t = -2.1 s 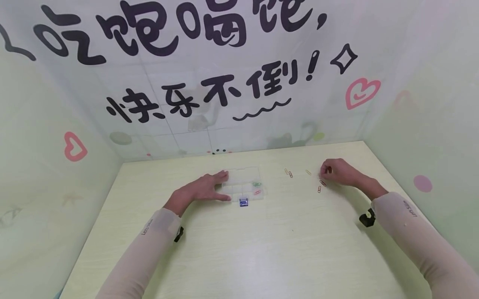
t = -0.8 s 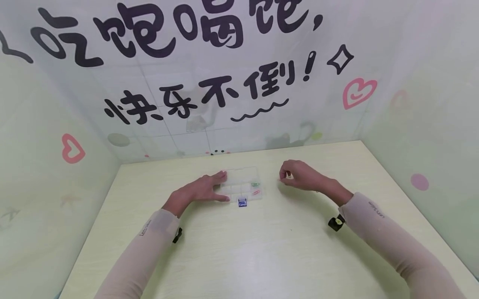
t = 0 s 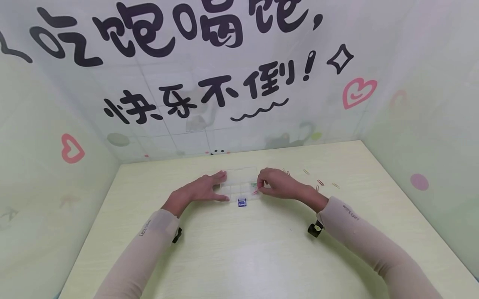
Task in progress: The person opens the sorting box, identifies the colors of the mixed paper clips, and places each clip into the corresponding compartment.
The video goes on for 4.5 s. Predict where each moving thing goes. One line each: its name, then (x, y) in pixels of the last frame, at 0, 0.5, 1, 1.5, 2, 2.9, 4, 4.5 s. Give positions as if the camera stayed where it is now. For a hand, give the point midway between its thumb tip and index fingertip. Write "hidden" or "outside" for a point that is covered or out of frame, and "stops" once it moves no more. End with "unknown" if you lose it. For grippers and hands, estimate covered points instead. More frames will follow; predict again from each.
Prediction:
right hand: (253, 190) (249, 191) (251, 187) (265, 176) (275, 168) stops

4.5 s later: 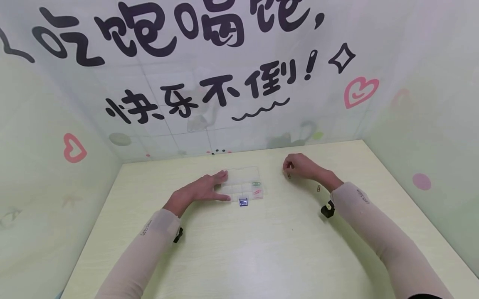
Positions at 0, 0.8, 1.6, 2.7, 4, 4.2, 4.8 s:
yellow paper clip: (284, 170) (262, 174) (248, 183) stops
right hand: (278, 170) (257, 175) (242, 182) (254, 176) (298, 166) (301, 167) (300, 169)

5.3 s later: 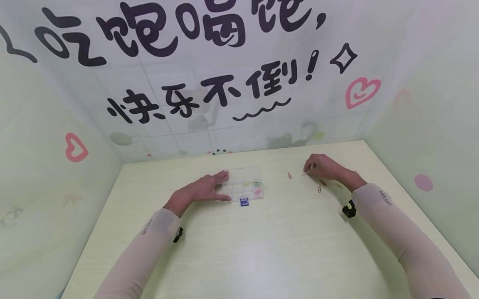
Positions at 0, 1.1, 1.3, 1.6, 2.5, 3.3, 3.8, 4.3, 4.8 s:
yellow paper clip: (307, 172) (303, 173) (300, 172) (294, 172) (272, 174) (252, 179) (248, 182) stops
right hand: (299, 172) (297, 173) (295, 173) (289, 174) (269, 175) (247, 180) (243, 183) (244, 181) (258, 180)

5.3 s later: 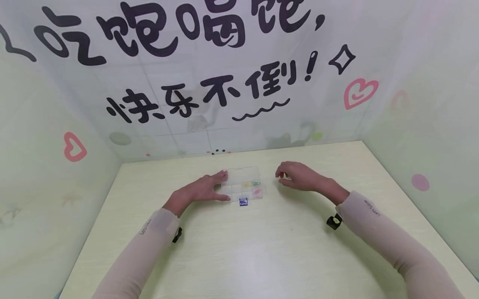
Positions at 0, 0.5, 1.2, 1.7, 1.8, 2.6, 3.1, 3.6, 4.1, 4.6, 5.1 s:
yellow paper clip: (336, 185) (336, 185) (336, 185) (336, 185) (336, 185) (336, 185) (335, 185) (333, 186) (325, 184) (313, 184) (293, 183)
right hand: (272, 179) (289, 174) (314, 175) (325, 179) (327, 180) (327, 186) (328, 186) (327, 187) (320, 185) (308, 186) (288, 185)

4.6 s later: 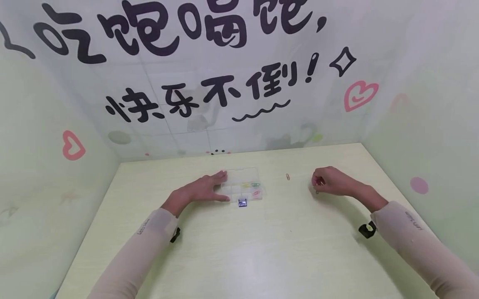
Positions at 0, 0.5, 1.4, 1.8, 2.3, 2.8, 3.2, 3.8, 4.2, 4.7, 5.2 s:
yellow paper clip: (313, 185) (292, 184) (259, 182) (248, 183) (245, 185) (245, 185) (245, 185) (245, 185) (245, 185) (245, 185) hidden
right hand: (308, 187) (287, 186) (253, 183) (242, 183) (239, 183) (241, 182) (250, 181) (266, 176) (276, 174) (281, 174) (280, 176)

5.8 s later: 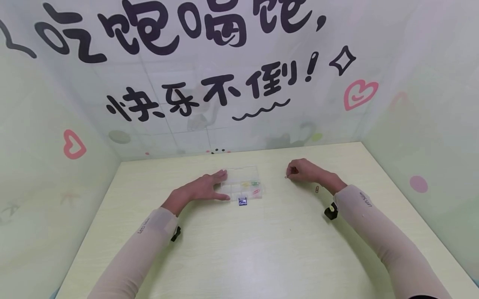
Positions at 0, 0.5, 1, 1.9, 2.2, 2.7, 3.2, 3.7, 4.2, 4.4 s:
red paper clip: (287, 176) (288, 177) (284, 177) (264, 181) (257, 184) (247, 188) (245, 190) stops
right hand: (281, 177) (282, 178) (279, 177) (260, 181) (253, 183) (244, 188) (240, 189) (246, 184) (262, 179) (269, 179)

